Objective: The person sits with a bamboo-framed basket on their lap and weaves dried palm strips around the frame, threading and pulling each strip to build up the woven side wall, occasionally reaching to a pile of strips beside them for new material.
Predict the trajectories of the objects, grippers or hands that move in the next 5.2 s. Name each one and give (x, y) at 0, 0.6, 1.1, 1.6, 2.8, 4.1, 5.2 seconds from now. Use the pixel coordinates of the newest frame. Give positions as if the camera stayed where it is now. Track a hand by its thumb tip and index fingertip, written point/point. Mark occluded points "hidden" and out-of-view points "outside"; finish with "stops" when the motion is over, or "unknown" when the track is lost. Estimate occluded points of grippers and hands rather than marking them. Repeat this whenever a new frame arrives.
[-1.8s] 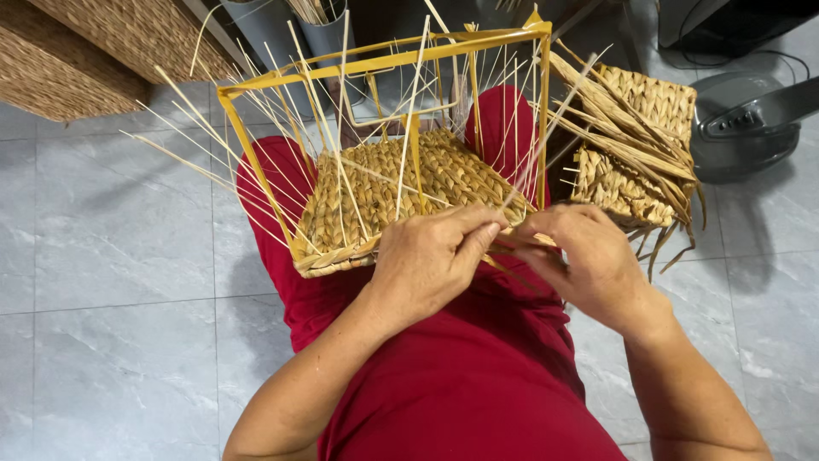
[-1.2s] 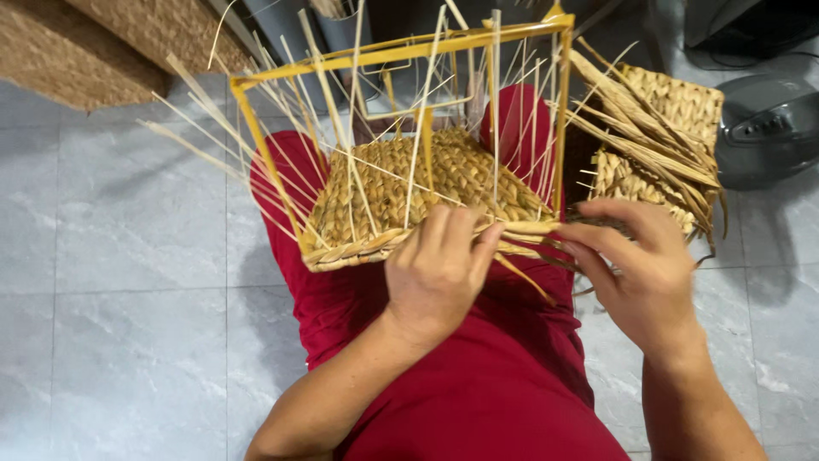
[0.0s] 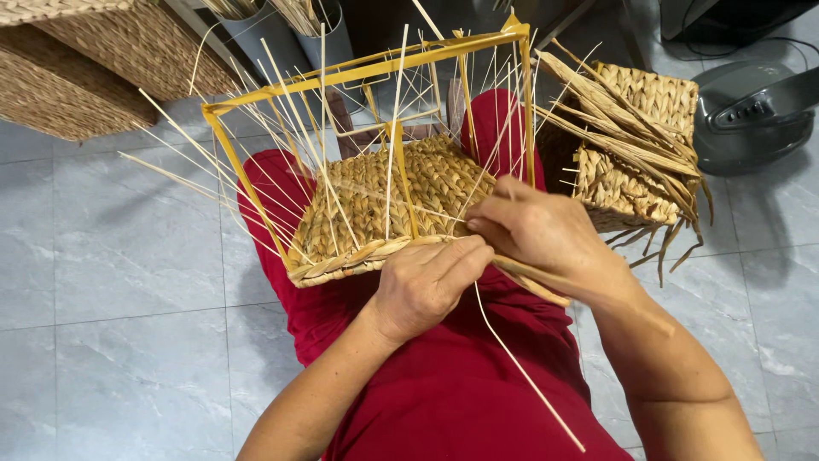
pair of thin dried palm strips: (531, 275) (572, 209) (527, 224) (533, 215) (638, 241) (647, 173) (552, 222)
left hand: (474, 261)/(484, 250) (492, 224)/(495, 221) (502, 233)/(506, 216) (509, 229)/(506, 212) (511, 235)/(511, 225) (504, 213)/(501, 214) (518, 208)/(529, 205)
right hand: (480, 233)/(479, 220) (535, 249)/(540, 239) (533, 226)/(547, 218) (551, 220)/(556, 207) (534, 238)/(522, 217) (623, 237)/(616, 234) (557, 236)/(566, 213)

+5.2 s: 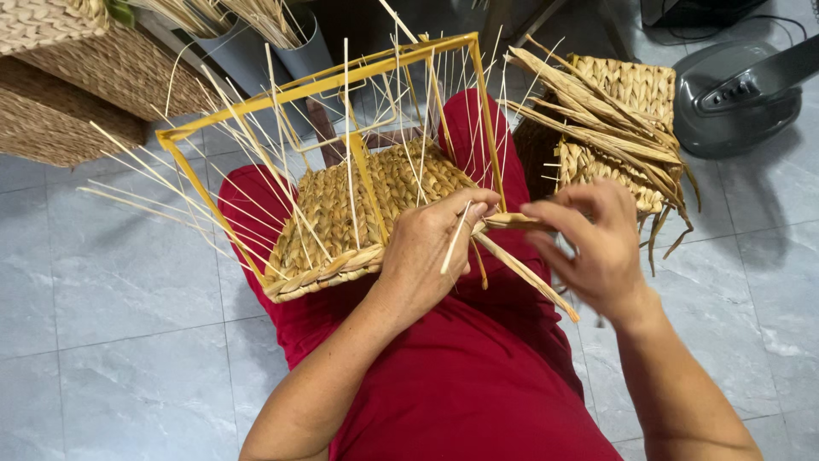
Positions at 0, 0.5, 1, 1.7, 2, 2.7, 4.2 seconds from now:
pair of thin dried palm strips: (522, 222) (514, 227) (514, 219) (523, 257) (524, 251) stops
left hand: (483, 211)/(495, 207) (474, 208)/(488, 212) (510, 227)/(500, 215) (499, 205)/(502, 194) (467, 217)/(446, 192) (406, 270)/(395, 256) (281, 282)/(266, 249)
right hand: (528, 235)/(533, 212) (497, 277)/(482, 269) (515, 217)/(529, 195) (507, 208)/(499, 152) (520, 205)/(528, 195) (547, 206)/(548, 174) (416, 254)/(407, 247)

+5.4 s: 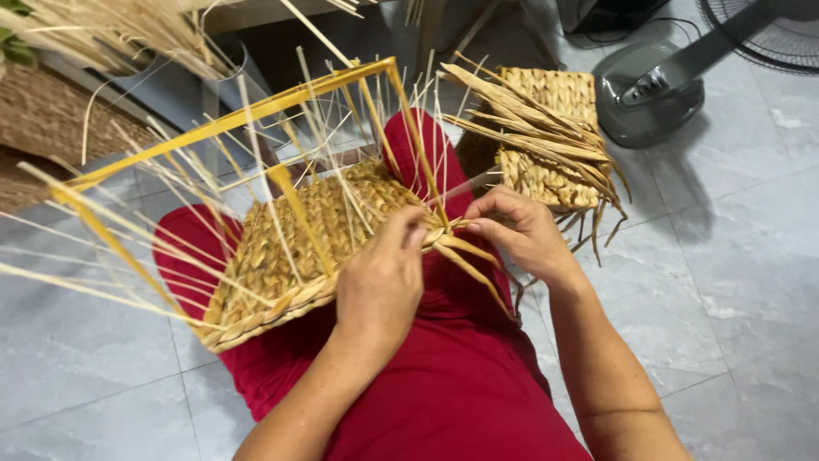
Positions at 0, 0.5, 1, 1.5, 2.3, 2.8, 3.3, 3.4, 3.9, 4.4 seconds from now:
yellow-framed woven basket: (314, 215) (312, 214) (306, 219) (306, 219) (298, 224) stops
long wide dried palm strip: (531, 113) (528, 109) (535, 125) (618, 222) (481, 218) (472, 210) (563, 197) (564, 198) (466, 214) (463, 217)
pair of thin dried palm strips: (476, 266) (476, 266) (476, 266) (476, 266) (476, 266) (489, 271) stops
left hand: (422, 234)/(418, 214) (419, 266)/(408, 251) (498, 319)/(498, 283) (528, 307)/(516, 283) (433, 236)/(423, 231) (436, 224)/(424, 213) (427, 223)/(423, 209) (426, 220)/(423, 209) (434, 220)/(424, 211) (440, 221)/(428, 216)
right hand: (471, 225)/(468, 222) (521, 139)/(525, 126) (591, 162)/(592, 152) (650, 255)/(645, 249) (501, 227)/(484, 209) (485, 210)/(478, 202) (466, 208)/(460, 201) (465, 207)/(460, 197) (471, 212)/(465, 200) (466, 218)/(466, 205)

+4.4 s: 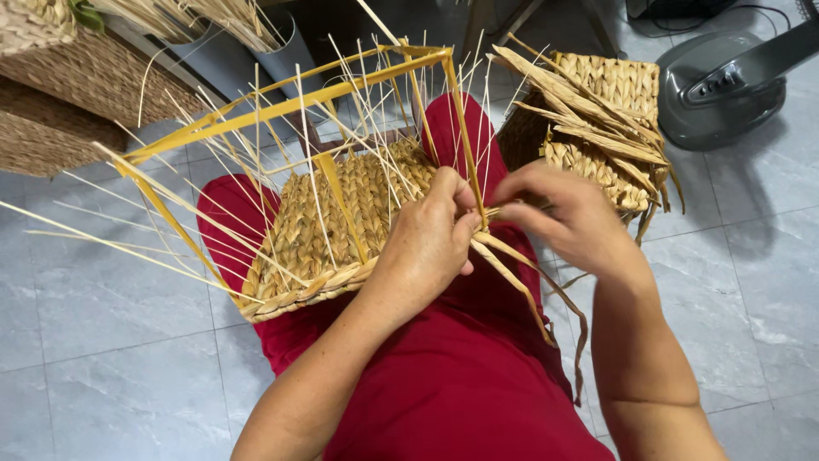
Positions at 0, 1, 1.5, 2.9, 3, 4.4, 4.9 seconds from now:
yellow-framed woven basket: (335, 205) (329, 203) (234, 148) (320, 165) (320, 166) (313, 172) (316, 163)
long wide dried palm strip: (502, 211) (511, 210) (426, 181) (308, 357) (297, 358) (279, 359) (289, 357)
pair of thin dried palm strips: (522, 271) (513, 164) (278, 111) (157, 383) (138, 389) (327, 248) (303, 263)
left hand: (477, 212)/(464, 206) (490, 205)/(474, 198) (220, 202)/(165, 218) (189, 284)/(188, 270) (186, 280)/(189, 267) (210, 287)/(209, 273) (198, 261)/(200, 253)
right hand: (504, 212)/(505, 198) (528, 196)/(530, 179) (471, 147)/(481, 112) (315, 268)/(301, 264) (271, 279)/(253, 273) (246, 257)/(248, 247) (309, 288)/(306, 277)

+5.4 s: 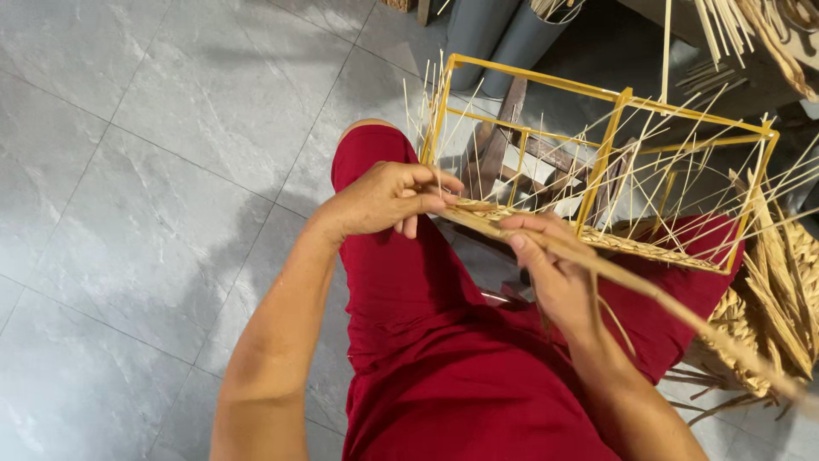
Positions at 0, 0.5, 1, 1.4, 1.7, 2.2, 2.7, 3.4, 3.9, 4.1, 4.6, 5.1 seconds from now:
yellow-framed woven basket: (592, 177) (598, 170) (598, 169) (599, 165) stops
long wide dried palm strip: (621, 277) (563, 105) (559, 95) (634, 238) (635, 260) (601, 297) (523, 228) (526, 289) (529, 288) (531, 288) (525, 287) (530, 276)
pair of thin dried palm strips: (601, 307) (494, 264) (493, 271) (497, 268) (500, 268) (490, 263) (539, 250) (610, 231) (577, 190) (602, 243) (590, 273) (595, 278)
left hand: (444, 203)/(458, 192) (449, 190)/(443, 187) (453, 184)/(451, 177) (454, 191)/(459, 169) (468, 213)/(465, 191) (470, 190)/(465, 190) (478, 203)/(486, 195) (474, 196)/(474, 191) (492, 196)/(490, 190) (497, 200)/(496, 198) (495, 206)/(504, 193) (499, 193)/(497, 185)
right hand: (511, 236)/(507, 222) (509, 216)/(501, 185) (481, 204)/(488, 162) (484, 203)/(489, 195) (483, 202)/(491, 193) (502, 245)/(503, 221) (545, 236)/(542, 220) (519, 218)/(511, 205) (507, 210)/(510, 185) (516, 209)/(537, 186) (525, 215)/(537, 208) (534, 227)/(546, 222)

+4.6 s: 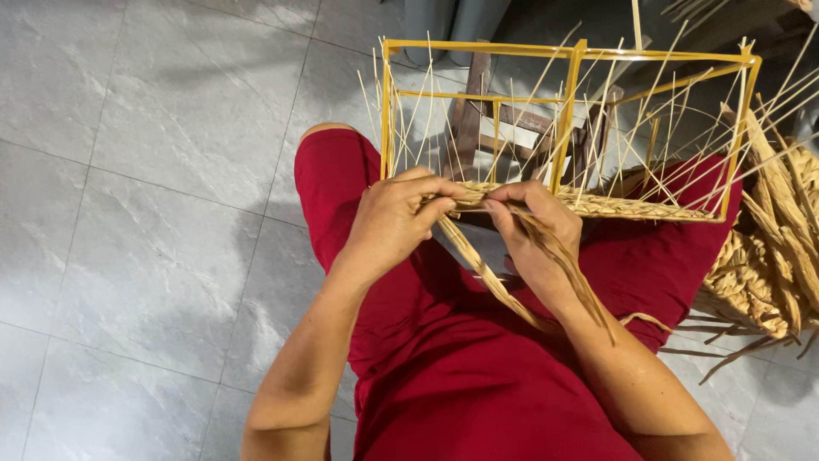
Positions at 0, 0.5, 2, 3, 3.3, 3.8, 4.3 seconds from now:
long wide dried palm strip: (494, 282) (497, 270) (571, 188) (602, 188) (603, 211) (567, 233) (572, 242)
pair of thin dried palm strips: (561, 256) (568, 261) (499, 278) (494, 277) (494, 280) (493, 279) (478, 251)
left hand: (450, 201)/(458, 186) (452, 188)/(449, 180) (443, 196)/(441, 183) (459, 188)/(469, 184) (450, 185)/(463, 191) (451, 188)/(430, 178) (455, 193)/(440, 163)
right hand: (487, 204)/(497, 195) (500, 213)/(512, 206) (485, 200)/(484, 177) (514, 209)/(500, 212) (573, 226)/(558, 205) (597, 228)/(566, 223) (500, 291)/(489, 252)

